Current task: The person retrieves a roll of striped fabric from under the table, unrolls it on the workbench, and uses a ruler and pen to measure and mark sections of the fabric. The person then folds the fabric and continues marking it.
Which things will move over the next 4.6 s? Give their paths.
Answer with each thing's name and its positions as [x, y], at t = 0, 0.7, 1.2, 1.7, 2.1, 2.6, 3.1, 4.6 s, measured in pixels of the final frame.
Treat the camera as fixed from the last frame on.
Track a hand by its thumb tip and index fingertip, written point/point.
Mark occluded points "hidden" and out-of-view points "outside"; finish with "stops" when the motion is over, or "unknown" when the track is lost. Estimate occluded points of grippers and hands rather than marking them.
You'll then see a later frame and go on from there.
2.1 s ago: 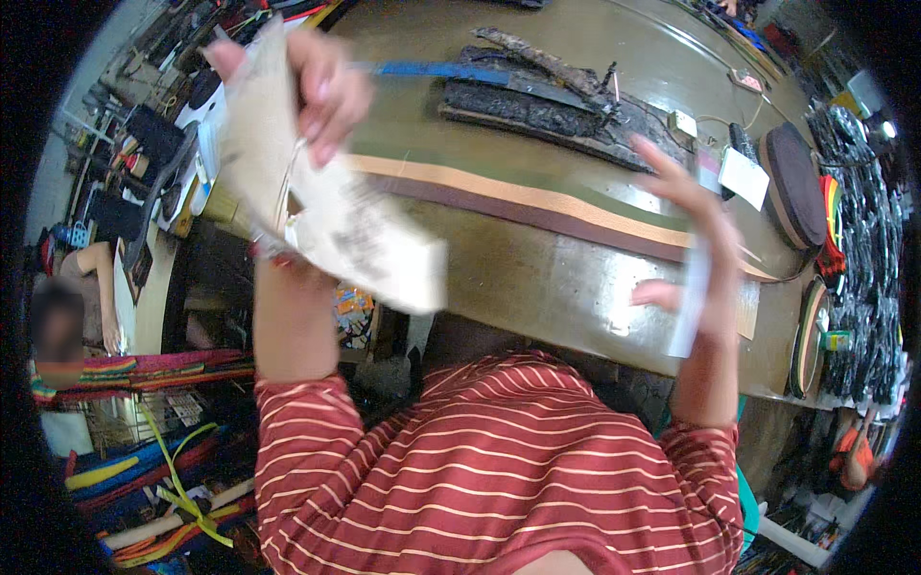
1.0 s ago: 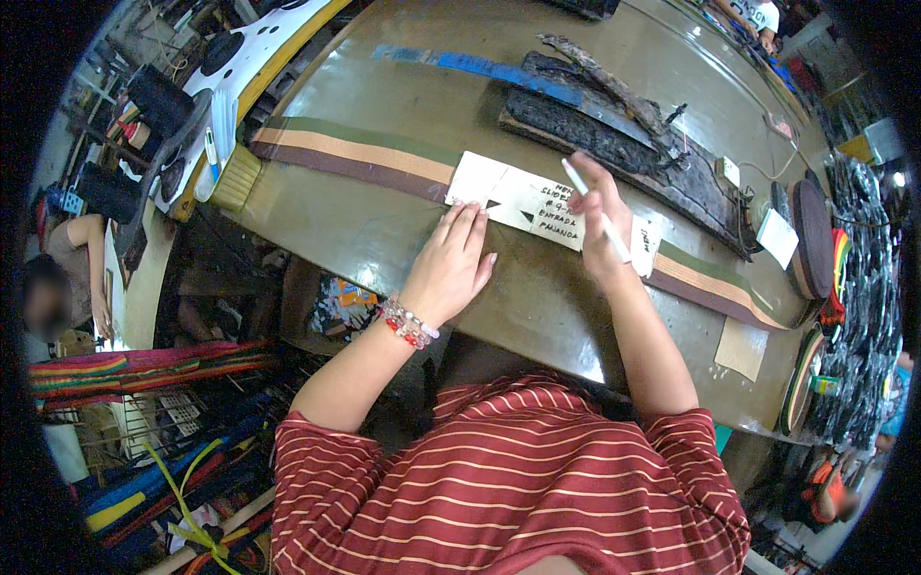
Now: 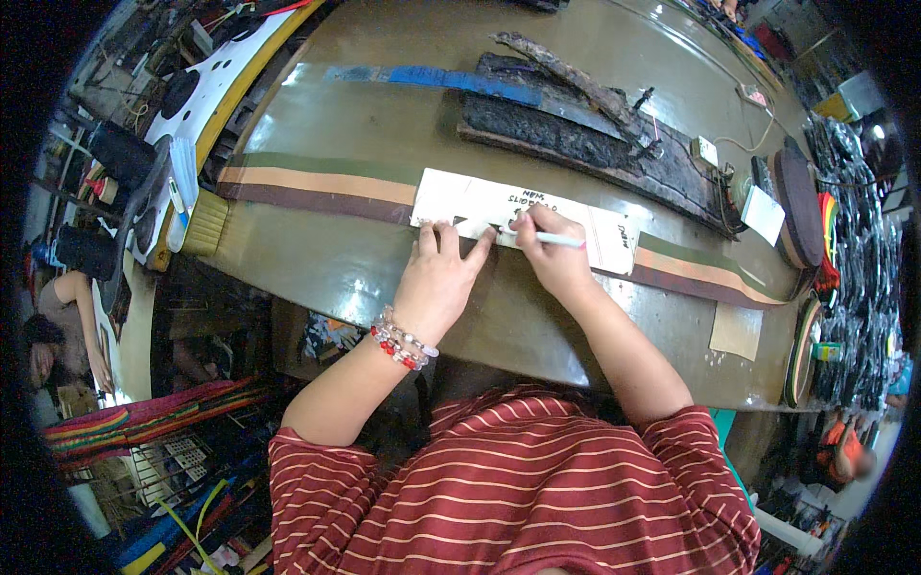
white and yellow cardboard template: [524, 216] [520, 221] [510, 214] [504, 216] [474, 204] [430, 194] [669, 305] [584, 300]
white marking pen: [547, 237] [628, 252] [612, 260] [633, 302] [640, 284] [720, 277] [743, 324] [708, 409]
green, tan and brown striped fabric strip: [524, 221] [524, 221] [524, 221] [524, 221] [605, 237] [584, 221] [681, 279] [681, 279]
left hand: [452, 264]/[487, 230] [443, 260]/[481, 229] [556, 245]/[559, 235] [562, 259]/[606, 244] [550, 237]/[559, 219] [547, 196]/[524, 178] [757, 260]/[765, 242] [520, 260]/[524, 234]
right hand: [521, 211]/[522, 225] [595, 232]/[594, 251] [587, 232]/[592, 250] [629, 254]/[631, 268] [608, 269]/[619, 271] [706, 252]/[703, 249] [674, 328]/[750, 252] [714, 345]/[720, 340]

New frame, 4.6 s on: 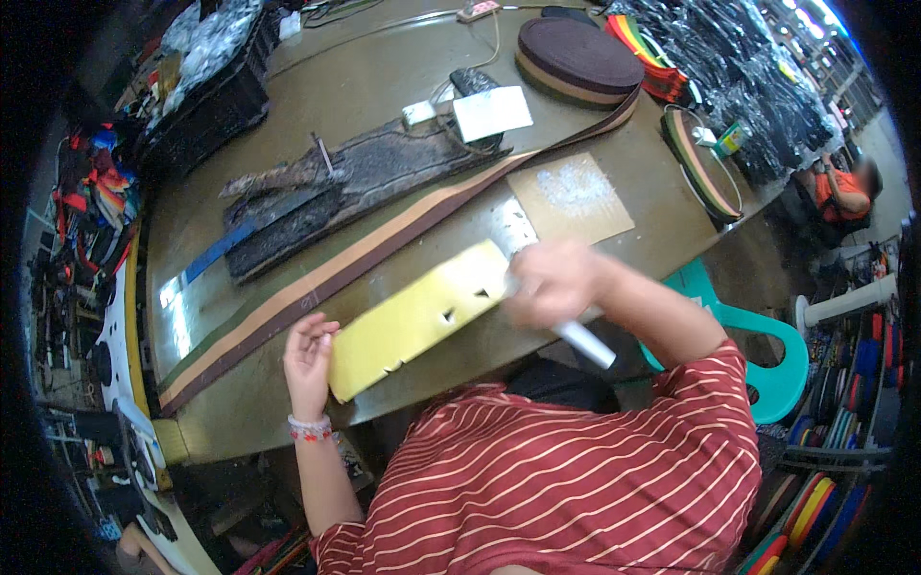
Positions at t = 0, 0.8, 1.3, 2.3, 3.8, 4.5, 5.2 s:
white and yellow cardboard template: [419, 318] [438, 331] [438, 331] [357, 297] [376, 289] [371, 293] [372, 297]
white marking pen: [571, 331] [613, 101] [651, 214] [402, 293] [376, 343] [425, 268] [480, 232]
green, tan and brown striped fabric strip: [377, 244] [397, 238] [401, 292] [357, 304] stops
left hand: [328, 337]/[320, 316] [259, 349]/[260, 325] [286, 371]/[286, 348] [324, 362]/[320, 329] [329, 373]/[324, 339] [345, 348]/[357, 310] [400, 317]/[396, 312]
right hand: [523, 272]/[522, 264] [594, 88]/[617, 89] [652, 179]/[641, 169] [399, 314]/[364, 274] [352, 348]/[355, 337] [386, 265]/[403, 280] [444, 225]/[451, 247]

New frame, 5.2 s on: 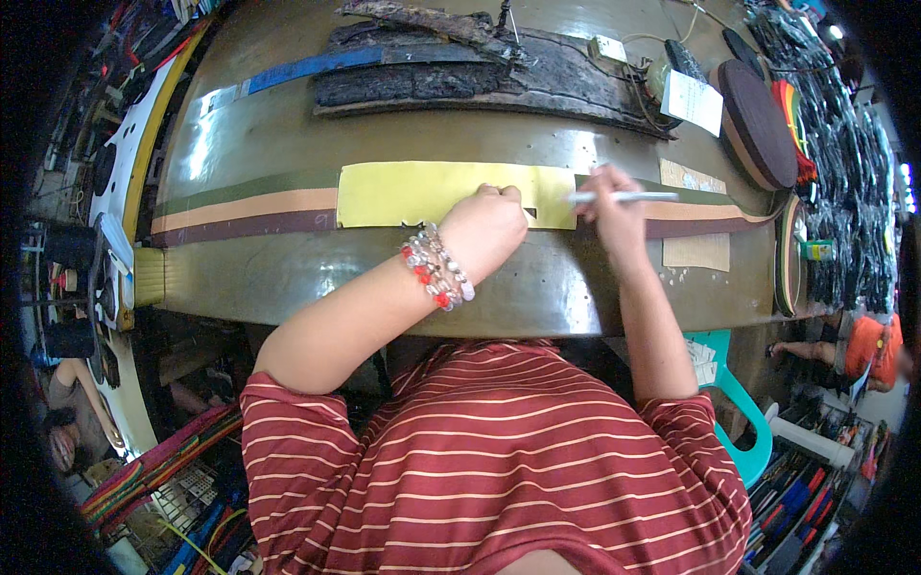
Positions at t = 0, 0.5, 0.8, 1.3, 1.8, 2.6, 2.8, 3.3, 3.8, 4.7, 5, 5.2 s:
white and yellow cardboard template: [455, 194] [455, 195] [454, 193] [447, 190] [438, 192] [230, 210] [231, 137] [422, 147] [435, 164] stops
white marking pen: [622, 197] [643, 226] [608, 216] [611, 248] [608, 250] [708, 241] [645, 195] [435, 152] [450, 170] [418, 162] [457, 189] [484, 168]
green, tan and brown striped fabric strip: [460, 198] [460, 198] [460, 198] [460, 198] [460, 198] [484, 166] [431, 162] stops
left hand: [495, 234]/[491, 226] [530, 221]/[551, 193] [529, 222]/[544, 192] [540, 190]/[530, 168] [543, 174]/[514, 158] [266, 162]/[256, 160] [166, 92]/[194, 101] [310, 193]/[310, 174] [394, 250]/[364, 204] [396, 246]/[366, 201] [387, 230]/[391, 191] [382, 229]/[392, 192]
right hand: [591, 169]/[583, 193] [615, 198]/[613, 221] [582, 178]/[598, 194] [581, 232]/[591, 228] [585, 233]/[594, 230] [675, 211]/[685, 193] [544, 245]/[589, 120] [412, 187]/[409, 144] [426, 207]/[420, 168] [392, 173]/[388, 169] [426, 188]/[429, 181] [454, 180]/[452, 179]

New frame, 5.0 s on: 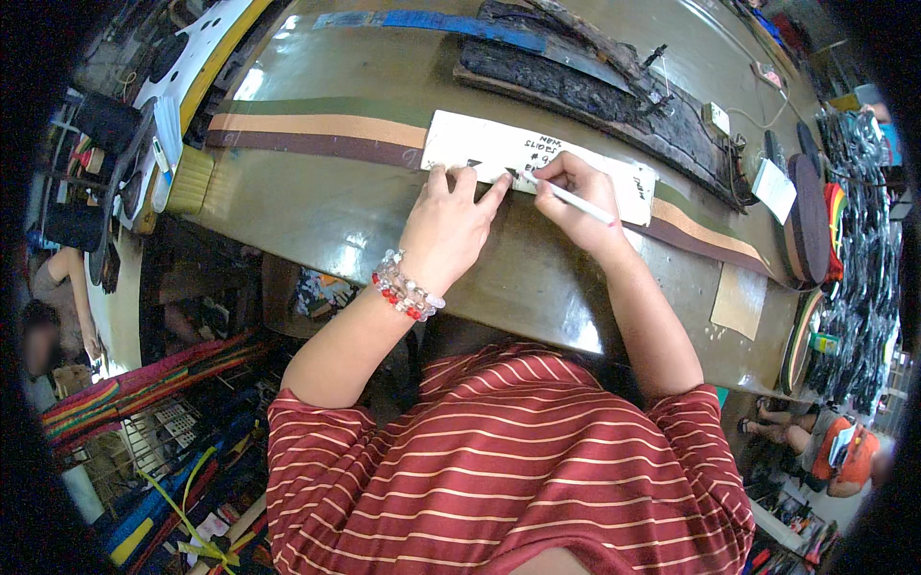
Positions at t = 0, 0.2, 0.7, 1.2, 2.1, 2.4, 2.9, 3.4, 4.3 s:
white and yellow cardboard template: [541, 162] [543, 161] [543, 166] [543, 163] [509, 151] [496, 150] [495, 148] [370, 140] [519, 147]
white marking pen: [568, 198] [602, 189] [636, 237] [645, 233] [674, 244] [650, 259] [662, 256] [767, 286] [537, 153]
green, tan and brown striped fabric strip: [541, 167] [541, 167] [541, 167] [541, 167] [541, 167] [541, 167] [541, 167] [565, 169] [519, 151]
left hand: [486, 214]/[504, 178] [481, 212]/[503, 179] [460, 206]/[501, 177] [594, 210]/[609, 192] [621, 201]/[616, 178] [612, 171]/[595, 154] [618, 169]/[595, 155] [492, 128]/[466, 120] [428, 183]/[428, 147]
right hand: [540, 188]/[542, 181] [571, 190]/[567, 188] [610, 220]/[610, 218] [610, 215]/[612, 210] [654, 226]/[659, 222] [635, 237]/[644, 236] [638, 234]/[646, 234] [773, 264]/[770, 242] [503, 183]/[515, 136]

